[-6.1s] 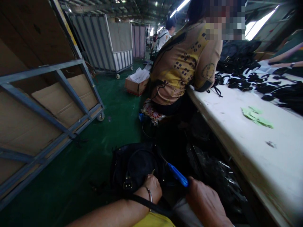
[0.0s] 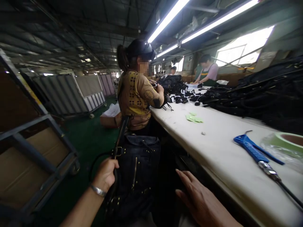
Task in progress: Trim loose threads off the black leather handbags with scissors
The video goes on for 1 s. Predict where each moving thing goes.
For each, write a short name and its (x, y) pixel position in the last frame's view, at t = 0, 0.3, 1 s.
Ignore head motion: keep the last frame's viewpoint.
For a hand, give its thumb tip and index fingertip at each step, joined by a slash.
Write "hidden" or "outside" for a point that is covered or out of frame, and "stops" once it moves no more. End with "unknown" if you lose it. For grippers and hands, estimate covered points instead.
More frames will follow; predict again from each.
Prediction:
right hand: (179, 191)/(176, 171) (167, 180)/(170, 164) (156, 170)/(156, 163)

